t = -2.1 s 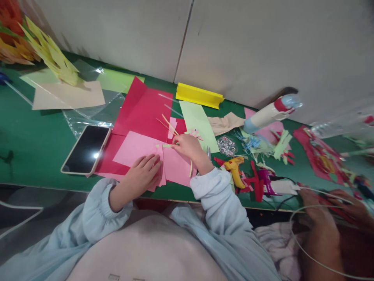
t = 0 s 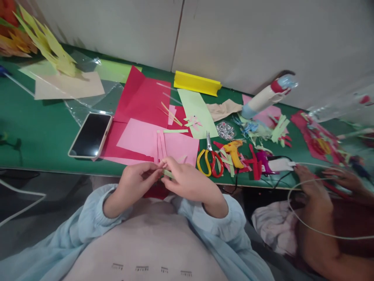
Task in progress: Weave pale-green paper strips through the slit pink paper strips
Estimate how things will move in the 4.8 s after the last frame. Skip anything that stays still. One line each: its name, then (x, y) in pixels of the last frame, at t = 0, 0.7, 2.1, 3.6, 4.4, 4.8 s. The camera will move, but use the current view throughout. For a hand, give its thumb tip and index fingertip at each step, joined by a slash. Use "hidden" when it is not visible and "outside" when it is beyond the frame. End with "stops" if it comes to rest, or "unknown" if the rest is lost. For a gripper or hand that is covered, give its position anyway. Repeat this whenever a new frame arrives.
folded pale-green paper strip: (168, 173) (157, 177) (167, 173) (164, 171) (167, 165) (168, 173)
left hand: (161, 172)/(160, 173) (148, 175)/(146, 178) (151, 162)/(160, 163) (154, 162)/(157, 162) (153, 162)/(157, 162) (154, 167)/(157, 162)
right hand: (165, 177)/(160, 167) (167, 178)/(165, 177) (179, 173)/(180, 176) (175, 170)/(177, 172) (178, 165)/(182, 170) (178, 170)/(184, 173)

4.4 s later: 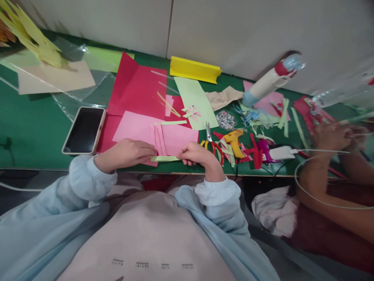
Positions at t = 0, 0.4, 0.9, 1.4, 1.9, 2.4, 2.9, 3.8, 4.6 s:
folded pale-green paper strip: (166, 158) (167, 166) (166, 163) (167, 160) (161, 156) (165, 154) (165, 153) (163, 156) (162, 157)

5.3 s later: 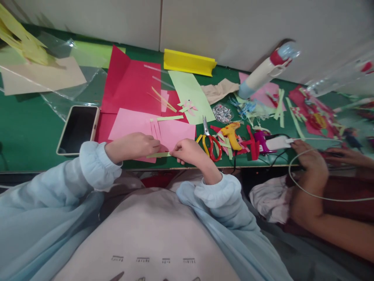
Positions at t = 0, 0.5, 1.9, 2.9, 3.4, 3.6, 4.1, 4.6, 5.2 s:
pink paper strips looped on a green strip: (156, 134) (156, 134) hidden (157, 134) (157, 135) (157, 134) (159, 131) (165, 140) (156, 128)

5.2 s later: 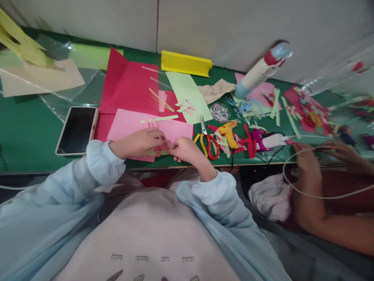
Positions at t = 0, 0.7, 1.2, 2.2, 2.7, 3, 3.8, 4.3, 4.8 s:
left hand: (160, 146)/(166, 145) (160, 148)/(161, 147) (159, 146)/(163, 146) (160, 147)/(162, 146) (162, 152)/(162, 148) (159, 147)/(163, 148) (158, 152)/(160, 153) (158, 149)/(163, 150) (154, 149)/(164, 147)

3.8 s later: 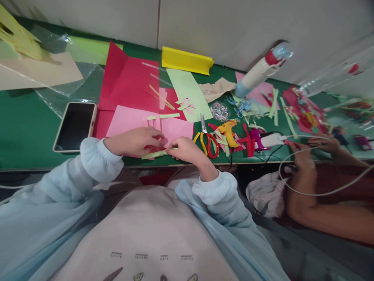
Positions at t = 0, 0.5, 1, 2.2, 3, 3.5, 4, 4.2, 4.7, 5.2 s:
folded pale-green paper strip: (157, 154) (156, 153) (160, 152) (164, 148) (172, 143) stops
right hand: (167, 151)/(171, 157) (167, 151)/(170, 157) (167, 149)/(171, 156) (168, 146)/(169, 151) (182, 141)/(183, 141) (166, 155)/(166, 152) (167, 156)/(166, 158) (168, 156)/(167, 159) (167, 155)/(167, 158) (166, 156)/(164, 156)

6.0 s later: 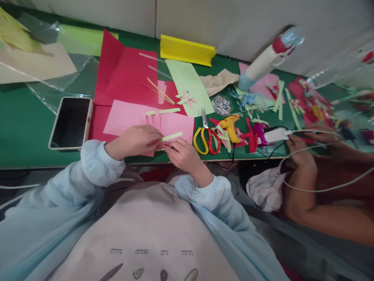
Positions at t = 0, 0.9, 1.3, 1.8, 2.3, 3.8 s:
folded pale-green paper strip: (171, 137) (166, 141) (167, 145) (159, 145) (158, 147) (158, 142)
pink paper strips looped on a green strip: (154, 123) (154, 123) (154, 123) (154, 132) stops
left hand: (160, 143)/(159, 143) (155, 151)/(164, 140) (156, 151)/(163, 141) (142, 149)/(144, 144) (141, 149)/(145, 143) (143, 143)/(143, 140)
right hand: (167, 150)/(163, 150) (168, 146)/(166, 148) (164, 150)/(165, 138) (165, 151)/(164, 142) stops

